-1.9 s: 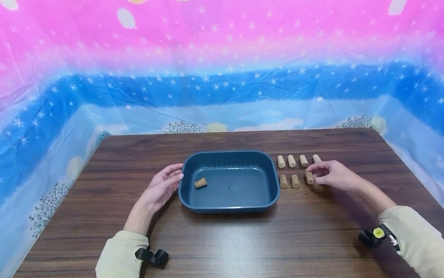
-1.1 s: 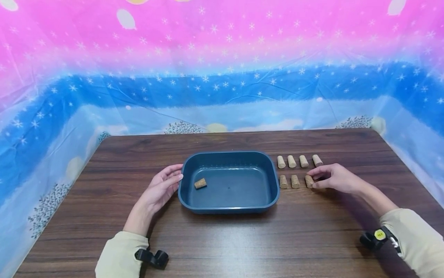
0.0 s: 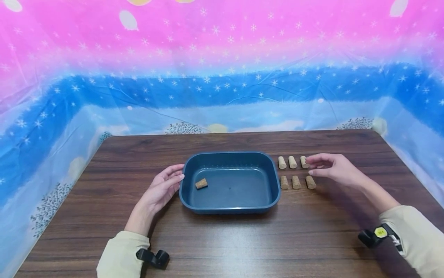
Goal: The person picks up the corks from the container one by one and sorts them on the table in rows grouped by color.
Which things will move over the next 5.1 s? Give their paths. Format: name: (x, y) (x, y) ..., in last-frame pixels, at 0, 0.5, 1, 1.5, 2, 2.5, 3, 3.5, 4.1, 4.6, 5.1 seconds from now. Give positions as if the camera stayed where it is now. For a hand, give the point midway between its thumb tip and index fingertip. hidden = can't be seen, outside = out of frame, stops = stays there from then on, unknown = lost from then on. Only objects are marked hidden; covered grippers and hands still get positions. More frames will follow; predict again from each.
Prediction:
brown cork: (201, 184) (201, 184) (201, 184) (201, 184) (201, 185) (202, 187) (204, 183) (212, 170) (236, 158) (263, 147) (286, 157)
right hand: (299, 165) (256, 158) (214, 165) (199, 174) (197, 183) (197, 185) (199, 181) (207, 170) (231, 158) (255, 149) (279, 156)

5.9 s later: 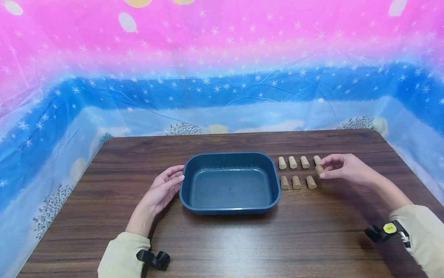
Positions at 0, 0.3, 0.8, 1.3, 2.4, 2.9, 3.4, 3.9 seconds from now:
brown cork: (320, 171) (325, 177) (327, 180) stops
right hand: (311, 169) (315, 175) stops

